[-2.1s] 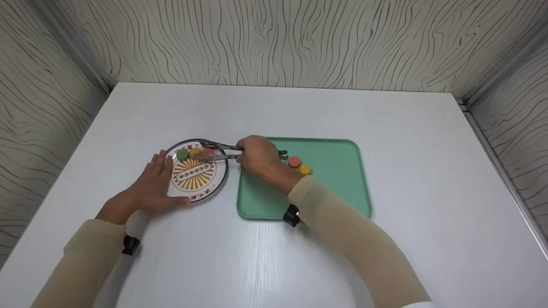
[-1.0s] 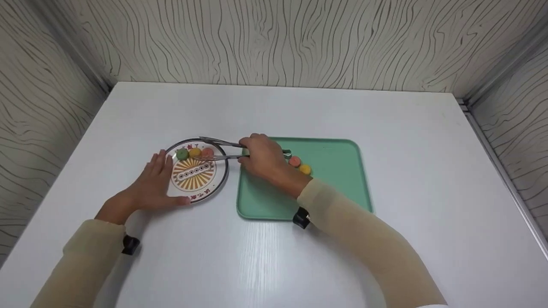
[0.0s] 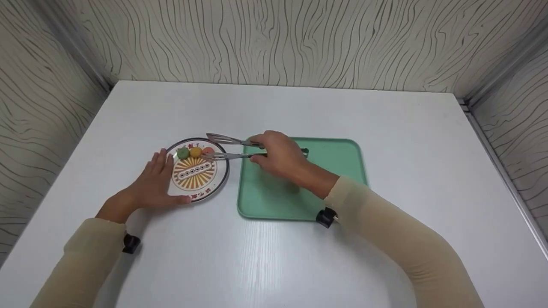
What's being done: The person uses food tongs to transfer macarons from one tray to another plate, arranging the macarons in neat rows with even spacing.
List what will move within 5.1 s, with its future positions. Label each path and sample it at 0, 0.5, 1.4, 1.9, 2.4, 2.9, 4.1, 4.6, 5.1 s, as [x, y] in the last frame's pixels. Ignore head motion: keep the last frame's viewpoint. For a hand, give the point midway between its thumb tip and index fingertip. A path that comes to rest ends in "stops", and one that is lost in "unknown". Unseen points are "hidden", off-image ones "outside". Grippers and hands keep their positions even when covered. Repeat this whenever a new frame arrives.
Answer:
metal food tongs: [247, 150] [250, 147] [262, 151] [274, 154] [280, 162] [289, 168] [310, 181] [320, 184] [325, 188]
right hand: [256, 159] [258, 157] [270, 161] [281, 165] [288, 172] [297, 177] [319, 190] [328, 194] [331, 196]

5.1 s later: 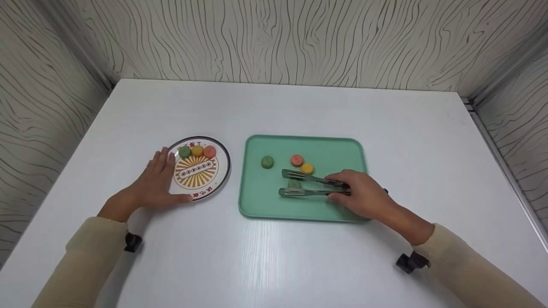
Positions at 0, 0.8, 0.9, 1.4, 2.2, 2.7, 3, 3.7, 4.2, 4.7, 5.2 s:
metal food tongs: [326, 187] [328, 186] [328, 186] [328, 187] [325, 184] [323, 178] [319, 173] [303, 164] [293, 161] [285, 159] [279, 159]
green macaron: [295, 185] [294, 184] [294, 184] [294, 184] [290, 181] [288, 174] [283, 169] [267, 161] [257, 158] [249, 157] [242, 156]
right hand: [333, 196] [334, 196] [334, 197] [334, 197] [331, 195] [330, 188] [326, 184] [310, 177] [300, 172] [292, 171] [285, 170]

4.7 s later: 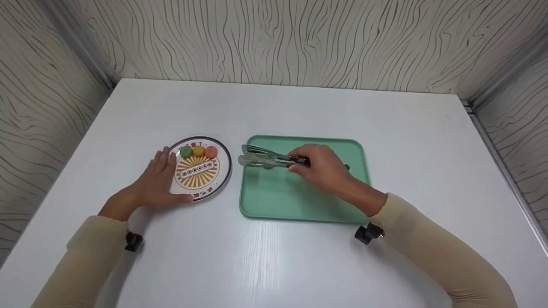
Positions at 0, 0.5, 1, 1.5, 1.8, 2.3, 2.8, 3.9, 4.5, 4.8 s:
metal food tongs: [287, 160] [280, 159] [269, 160] [257, 160] [251, 159] [242, 160] [232, 160] [228, 165] [228, 166] [233, 167]
green macaron: [251, 157] [244, 157] [234, 158] [221, 158] [216, 158] [208, 160] [197, 160] [197, 166] stops
right hand: [294, 171] [287, 170] [277, 172] [265, 172] [259, 172] [251, 172] [241, 172] [238, 174] [237, 175] [242, 177]

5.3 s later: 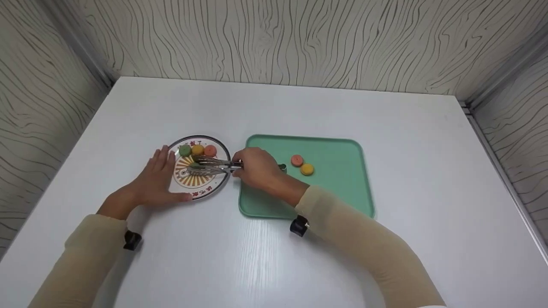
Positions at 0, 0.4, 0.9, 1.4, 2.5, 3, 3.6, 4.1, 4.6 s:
metal food tongs: [230, 166] [225, 165] [219, 163] [219, 163] [220, 164] [226, 162] [236, 162] [244, 164] [257, 166]
green macaron: [194, 168] [188, 166] [183, 163] stops
right hand: [240, 176] [234, 174] [230, 173] [228, 175] [231, 175] [236, 171] [244, 172] [252, 175] [265, 178]

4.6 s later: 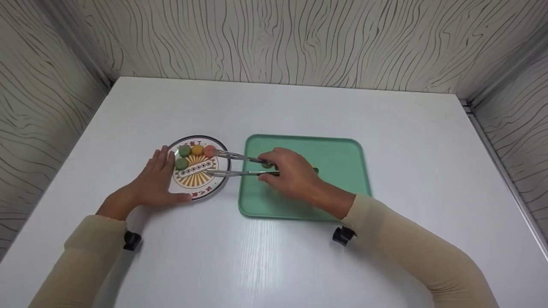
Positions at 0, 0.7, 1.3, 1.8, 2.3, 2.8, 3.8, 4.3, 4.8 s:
metal food tongs: [256, 166] [275, 166] [290, 167] [302, 169] [313, 171] [325, 173] [345, 176] stops
right hand: [264, 177] [283, 177] [297, 177] [307, 177] [319, 181] [329, 183] [351, 186] stops

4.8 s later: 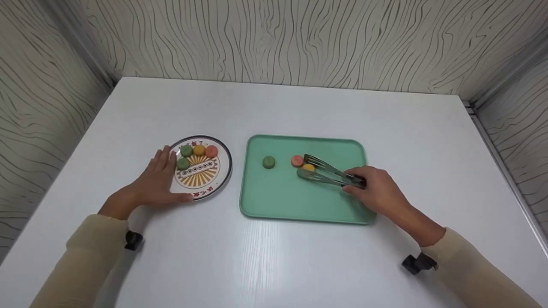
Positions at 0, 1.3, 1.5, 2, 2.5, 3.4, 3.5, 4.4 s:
metal food tongs: [345, 180] [343, 179] [343, 179] [344, 178] [344, 177] [331, 172] [328, 172] [309, 164]
yellow macaron: [308, 169] [307, 168] [307, 168] [307, 168] [307, 165] [293, 161] [291, 161] [272, 155]
right hand: [350, 189] [349, 190] [349, 190] [349, 190] [349, 187] [335, 183] [333, 183] [314, 176]

